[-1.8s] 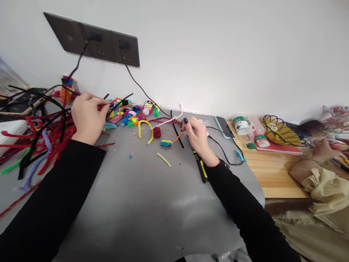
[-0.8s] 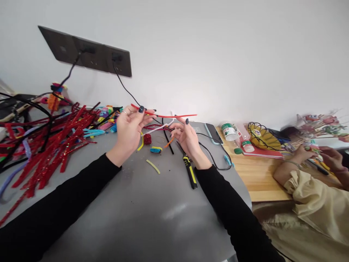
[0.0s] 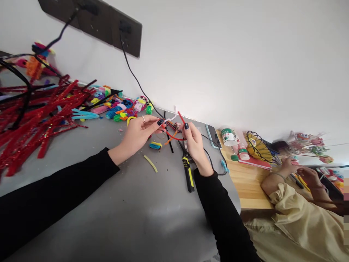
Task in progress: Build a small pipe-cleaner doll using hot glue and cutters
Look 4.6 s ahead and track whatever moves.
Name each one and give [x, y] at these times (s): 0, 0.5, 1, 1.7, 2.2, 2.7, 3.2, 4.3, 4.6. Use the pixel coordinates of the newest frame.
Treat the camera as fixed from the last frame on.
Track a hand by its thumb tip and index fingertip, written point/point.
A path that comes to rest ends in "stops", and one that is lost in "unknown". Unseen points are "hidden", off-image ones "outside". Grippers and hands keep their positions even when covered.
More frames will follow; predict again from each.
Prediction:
red pipe cleaner: [178, 139] [174, 145] [175, 147] [177, 147] [172, 150] [169, 152] [189, 143] [174, 153] [174, 154]
left hand: [167, 121]/[162, 122] [170, 125]/[165, 124] [175, 133]/[168, 130] [171, 133]/[163, 134] [170, 140]/[163, 138] [161, 143]/[163, 141] [169, 133]/[163, 133] [175, 131]/[163, 135] [175, 131]/[163, 135]
right hand: [186, 125]/[177, 131] [175, 129]/[170, 132] [170, 132]/[169, 133] [181, 127]/[177, 133] [167, 138]/[161, 138] [162, 140]/[159, 142] [208, 117]/[204, 131] [173, 131]/[170, 131] [171, 132]/[169, 132]

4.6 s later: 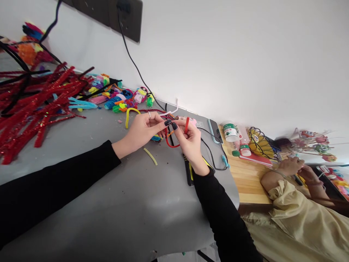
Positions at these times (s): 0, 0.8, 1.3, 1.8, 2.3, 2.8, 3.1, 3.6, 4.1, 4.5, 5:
red pipe cleaner: [174, 147] [173, 145] [175, 144] [175, 145] [175, 142] [172, 143] [171, 145] [171, 142] [170, 145] [168, 150] [169, 145]
left hand: [176, 123]/[164, 127] [168, 125]/[163, 128] [172, 123]/[162, 127] [172, 122]/[163, 126] [163, 120]/[159, 123] [172, 123]/[170, 120] [177, 128]/[166, 135] [164, 112]/[162, 123] [168, 124]/[161, 133] [165, 113]/[155, 127] [154, 104]/[154, 122]
right hand: [173, 125]/[170, 125] [169, 126]/[172, 128] [176, 122]/[174, 121] [173, 125]/[170, 123] [175, 124]/[176, 127] [179, 120]/[177, 122] [171, 124]/[169, 125] [175, 123]/[174, 124] [169, 126]/[174, 131] [169, 127]/[171, 129] [178, 119]/[170, 125]

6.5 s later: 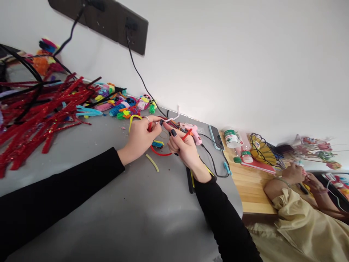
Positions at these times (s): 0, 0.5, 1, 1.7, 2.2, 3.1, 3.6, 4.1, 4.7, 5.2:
red pipe cleaner: [168, 154] [168, 154] [169, 154] [172, 153] [172, 154] [175, 147] [180, 139] [175, 143] [171, 173] [170, 162]
left hand: [159, 124]/[163, 123] [160, 121]/[163, 122] [161, 123]/[165, 122] [173, 123]/[164, 132] [174, 133]/[163, 141] [168, 136]/[161, 140] [154, 108]/[148, 118] unknown
right hand: [172, 131]/[158, 126] [177, 126]/[164, 124] [178, 126]/[167, 128] [179, 126]/[173, 125] [176, 127]/[177, 134] [178, 128]/[179, 132] [210, 118]/[208, 135] [206, 122]/[202, 126] [187, 124]/[180, 129] [186, 124]/[182, 131]

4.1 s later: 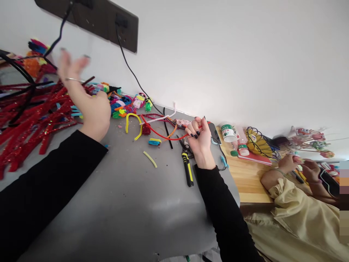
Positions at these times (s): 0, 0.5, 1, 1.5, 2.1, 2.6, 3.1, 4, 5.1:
red pipe cleaner: [172, 140] [168, 168] [167, 157] [166, 157] [165, 171] [165, 173] [166, 172] [169, 169] [168, 148]
right hand: [202, 117]/[198, 121] [182, 119]/[175, 125] [181, 120]/[178, 127] [177, 120]/[177, 131] [172, 122]/[164, 130] [171, 124]/[171, 139] [167, 124]/[166, 140] [169, 124]/[165, 140] [194, 118]/[191, 121]

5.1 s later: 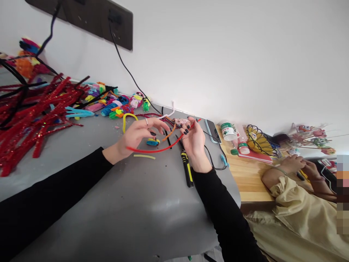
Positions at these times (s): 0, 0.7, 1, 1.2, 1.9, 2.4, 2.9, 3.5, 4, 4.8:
red pipe cleaner: [166, 148] [171, 143] [166, 142] [172, 136] [175, 134] [178, 139] [176, 137] [172, 135] [167, 136] [166, 141]
left hand: [154, 134]/[165, 131] [159, 120]/[156, 114] [161, 121]/[158, 116] [161, 122]/[160, 116] [139, 98]/[162, 107] [147, 117]/[145, 99] [131, 93]/[106, 64] [127, 88]/[156, 98] [167, 139]/[167, 136] [166, 131]/[159, 136]
right hand: [193, 117]/[190, 120] [185, 116]/[183, 123] [163, 129]/[158, 127] [159, 135]/[156, 132] [156, 134]/[156, 129] [173, 121]/[169, 128] [174, 120]/[168, 121] [181, 118]/[167, 125] [159, 138]/[154, 150] [154, 141]/[156, 154]

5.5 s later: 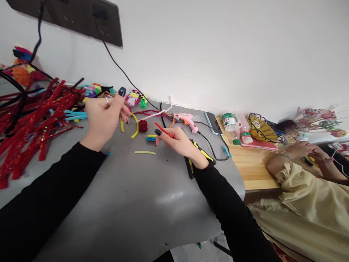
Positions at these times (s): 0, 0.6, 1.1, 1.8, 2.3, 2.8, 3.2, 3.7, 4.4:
red pipe cleaner: [166, 132] [167, 134] [167, 138] [167, 136] [156, 119] [155, 116] [155, 117] [154, 114] [152, 114]
left hand: [126, 90]/[129, 108] [161, 130]/[162, 134] [165, 135]/[168, 139] [163, 133]/[165, 136] [148, 108]/[141, 110] [144, 107]/[137, 110] [142, 107]/[137, 111] [139, 103]/[134, 106] [132, 103]/[131, 103]
right hand: [156, 131]/[158, 145] [162, 137]/[161, 141] [161, 140]/[161, 142] [159, 137]/[157, 138] [162, 124]/[156, 122] [165, 122]/[159, 119] [168, 121]/[160, 121] [170, 121]/[164, 117] [169, 120]/[163, 120]

